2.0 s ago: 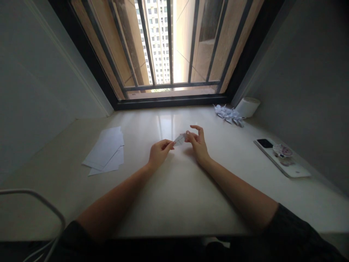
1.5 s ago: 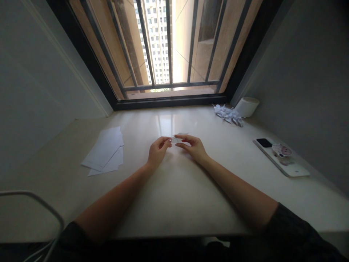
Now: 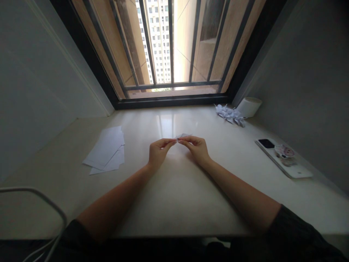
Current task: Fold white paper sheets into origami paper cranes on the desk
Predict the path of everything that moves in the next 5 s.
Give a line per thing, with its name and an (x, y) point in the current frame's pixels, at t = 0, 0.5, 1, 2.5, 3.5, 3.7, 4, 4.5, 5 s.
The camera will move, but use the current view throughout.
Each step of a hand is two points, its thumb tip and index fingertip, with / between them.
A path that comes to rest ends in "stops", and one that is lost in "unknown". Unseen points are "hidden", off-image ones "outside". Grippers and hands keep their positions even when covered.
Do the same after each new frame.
right hand: (180, 142)/(179, 140) (179, 142)/(178, 139) (179, 143)/(179, 139) (180, 141)/(180, 139) (182, 140)/(181, 138) (181, 140)/(181, 137) (180, 142)/(181, 138) (181, 141)/(192, 143) (181, 140)/(191, 143)

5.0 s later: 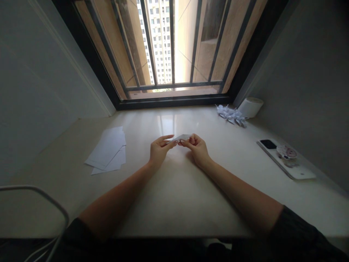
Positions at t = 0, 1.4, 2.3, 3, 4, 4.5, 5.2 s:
partly folded white paper crane: (182, 138) (186, 139) (188, 135) (175, 141) stops
left hand: (176, 142)/(173, 136) (179, 145)/(179, 146) (180, 146)/(179, 144) (179, 147)/(179, 144) (175, 145)/(176, 146) (176, 144)/(176, 145) (176, 143)/(176, 143)
right hand: (182, 141)/(192, 144) (183, 140)/(195, 135) (186, 136)/(192, 129) (180, 142)/(179, 140) (179, 145)/(174, 141) stops

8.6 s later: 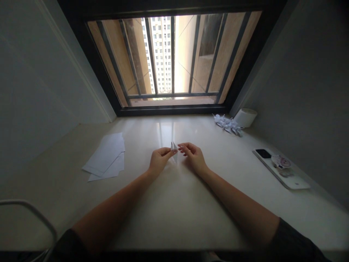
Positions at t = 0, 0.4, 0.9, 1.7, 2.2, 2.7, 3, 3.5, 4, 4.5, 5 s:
right hand: (180, 147)/(177, 147) (177, 150)/(176, 152) (179, 149)/(177, 150) (176, 155)/(174, 145) (175, 159)/(175, 146) (177, 155)/(176, 151) (177, 153)/(177, 154) (179, 153)/(177, 155) (176, 153)/(177, 155) (178, 151)/(178, 150) (179, 151)/(181, 147)

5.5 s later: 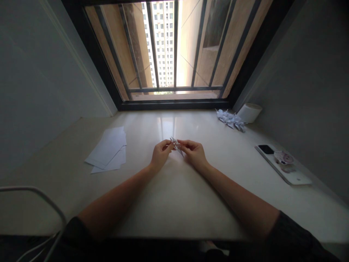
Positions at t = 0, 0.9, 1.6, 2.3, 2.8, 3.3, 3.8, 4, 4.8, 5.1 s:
right hand: (178, 146)/(177, 142) (176, 149)/(178, 149) (182, 146)/(177, 142) (181, 149)/(174, 146) (178, 150)/(175, 149) (178, 151)/(175, 150) (178, 147)/(176, 148) (178, 147)/(177, 148) (179, 146)/(180, 145) (178, 148)/(180, 145)

